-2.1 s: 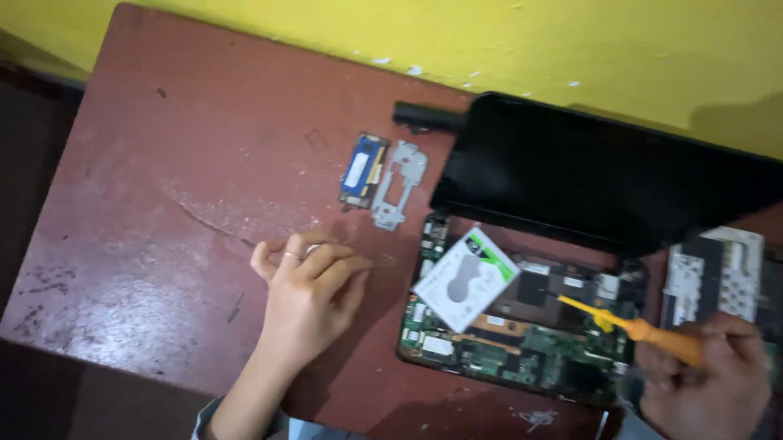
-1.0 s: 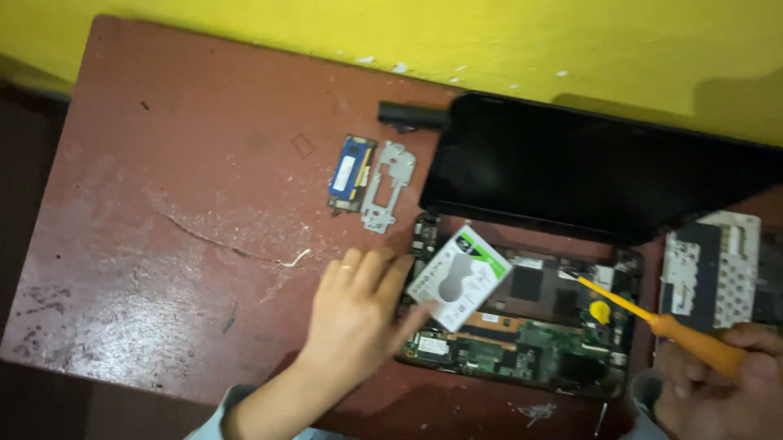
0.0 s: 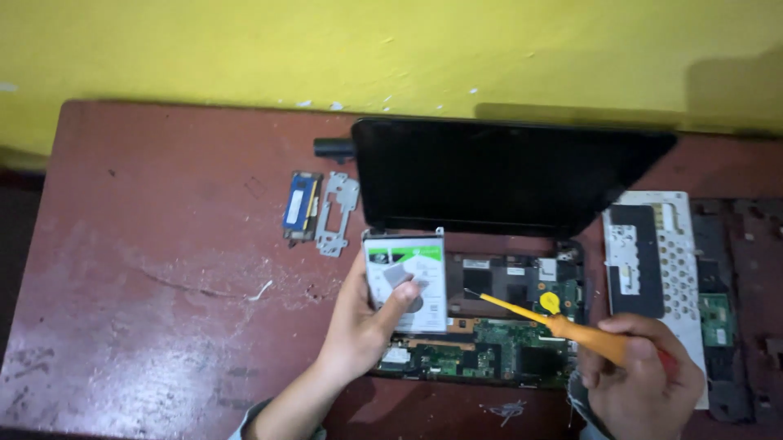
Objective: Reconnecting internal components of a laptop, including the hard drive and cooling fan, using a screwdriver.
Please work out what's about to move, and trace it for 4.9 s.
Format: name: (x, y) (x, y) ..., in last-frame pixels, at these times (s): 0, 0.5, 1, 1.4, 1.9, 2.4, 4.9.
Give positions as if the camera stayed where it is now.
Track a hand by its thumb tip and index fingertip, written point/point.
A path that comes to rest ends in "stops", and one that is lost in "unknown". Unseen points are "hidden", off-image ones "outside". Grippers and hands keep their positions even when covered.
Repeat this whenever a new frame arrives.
hard drive with white and green label: (406, 284) (404, 281) (410, 276) (410, 278) (408, 277) (423, 287) (401, 283)
orange and yellow screwdriver: (568, 329) (570, 358) (563, 349) (563, 353) (550, 346) (550, 331) (570, 318)
left hand: (413, 288)/(409, 257) (417, 315)/(409, 261) (422, 313)/(407, 247) (419, 309)/(404, 252) (421, 304)/(408, 255) (433, 316)/(418, 268) unknown
right hand: (632, 334)/(601, 332) (633, 358)/(603, 356) (560, 351)/(572, 337) (611, 348)/(594, 347) (580, 357)/(588, 347) (584, 334)/(605, 295) (611, 314)/(605, 306)

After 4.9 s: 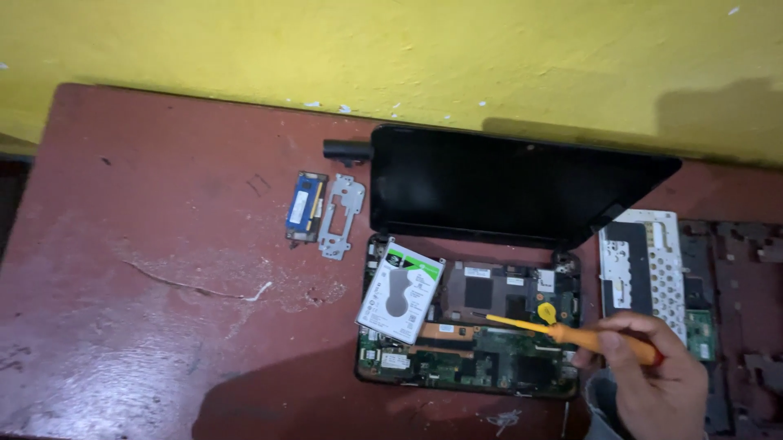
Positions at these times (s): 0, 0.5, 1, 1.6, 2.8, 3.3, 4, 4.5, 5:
hard drive with white and green label: (401, 292) (401, 292) (412, 294) (417, 296) (418, 294) (418, 295) (422, 307) (413, 298) (414, 298)
orange and yellow screwdriver: (568, 335) (567, 339) (556, 344) (561, 343) (554, 371) (543, 389) (561, 374) (552, 364) (552, 357)
right hand: (608, 333)/(602, 324) (602, 336)/(597, 330) (581, 344)/(585, 335) (590, 347)/(590, 335) (585, 354)/(581, 361) (601, 385)/(597, 389) (624, 378)/(604, 353) (621, 360)/(600, 336) (597, 373)/(600, 326)

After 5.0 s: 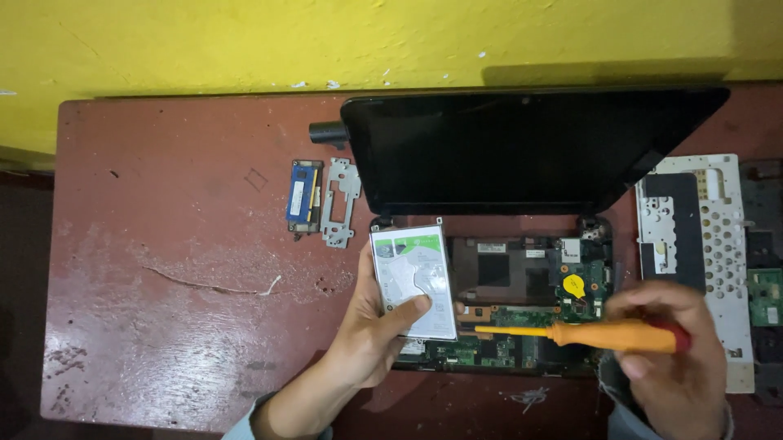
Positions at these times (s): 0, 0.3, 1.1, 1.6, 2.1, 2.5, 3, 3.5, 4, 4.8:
hard drive with white and green label: (414, 282) (408, 277) (407, 276) (403, 273) (405, 275) (407, 277) (405, 275) (400, 265) stops
orange and yellow screwdriver: (570, 334) (568, 332) (564, 328) (559, 328) (557, 321) (557, 322) (572, 320) (581, 324) (557, 325) (546, 286)
left hand: (425, 302)/(397, 241) (421, 298)/(393, 233) (419, 296)/(392, 237) (417, 295)/(388, 234) (417, 295)/(388, 238) (419, 297)/(386, 234) (418, 297)/(388, 236) (399, 286)/(374, 271) (456, 348)/(443, 298) (300, 274)/(301, 261)
right hand: (621, 351)/(627, 297) (605, 353)/(625, 307) (609, 353)/(628, 297) (640, 311)/(596, 290) (601, 334)/(608, 285) (622, 317)/(608, 291) (626, 309)/(628, 297) (641, 311)/(640, 298) (622, 307)/(621, 296) (637, 279)/(625, 285)

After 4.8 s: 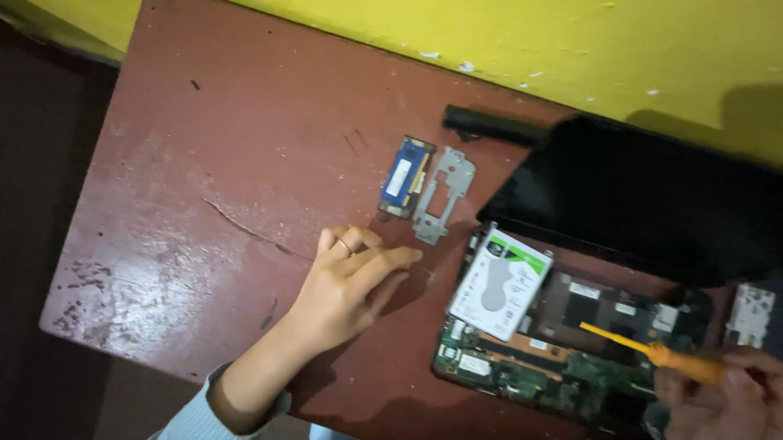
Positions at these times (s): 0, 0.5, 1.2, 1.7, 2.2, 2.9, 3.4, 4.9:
hard drive with white and green label: (500, 285) (500, 285) (500, 285) (498, 284) (485, 285) (547, 298) (561, 394) (555, 395)
orange and yellow screwdriver: (667, 357) (693, 358) (726, 435) (704, 415) stops
left hand: (406, 269)/(416, 257) (391, 263)/(409, 244) (384, 281)/(404, 252) (494, 298)/(444, 287) (473, 299)/(428, 305) (523, 313)/(502, 314) (567, 408)/(564, 383) (561, 397)/(557, 389)
right hand: (734, 369)/(711, 368) (691, 372)/(733, 371) (753, 396)/(718, 410) (717, 392)/(728, 370) (731, 394)/(729, 374) (627, 382)/(624, 359) (588, 417)/(613, 357) (572, 410)/(574, 392)

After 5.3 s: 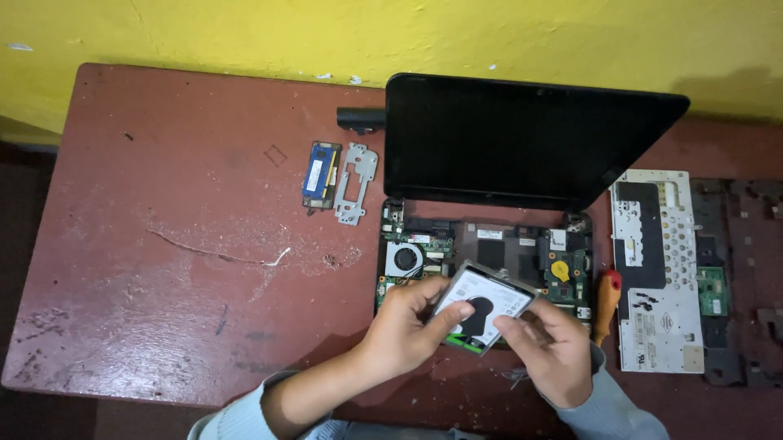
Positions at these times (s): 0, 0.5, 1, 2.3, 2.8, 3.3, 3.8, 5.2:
hard drive with white and green label: (478, 310) (483, 319) (480, 317) (439, 300) (225, 238) (234, 231) (238, 228) (200, 205)
left hand: (472, 313)/(474, 300) (477, 331)/(482, 302) (472, 335)/(472, 297) (410, 294)/(411, 295) (220, 238)/(225, 242) (230, 236)/(226, 222) (242, 235)/(217, 208) (314, 259)/(327, 250)
right hand: (504, 324)/(502, 302) (535, 312)/(531, 290) (524, 314)/(521, 300) (491, 334)/(494, 298) (486, 289)/(485, 282) (509, 283)/(504, 273) (514, 284)/(508, 273) (504, 280)/(500, 274)

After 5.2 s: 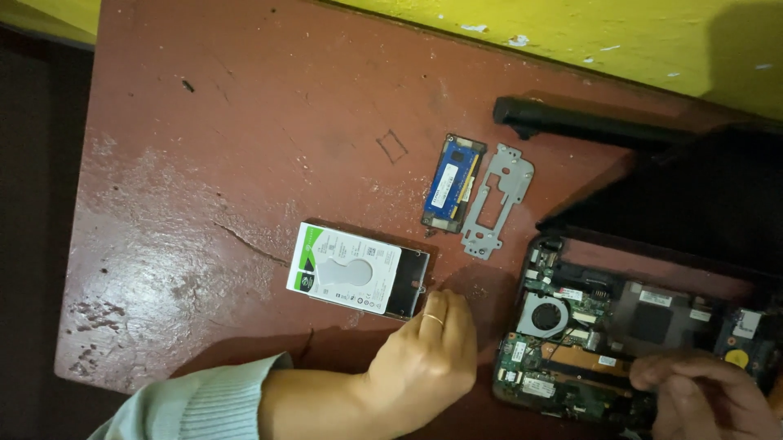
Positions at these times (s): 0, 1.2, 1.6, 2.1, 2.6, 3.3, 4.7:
left hand: (447, 319)/(457, 300) (384, 272)/(403, 289) (395, 266)/(406, 293) (446, 320)/(439, 320) (441, 328)/(443, 314) (404, 264)/(396, 295) (411, 262)/(403, 279)

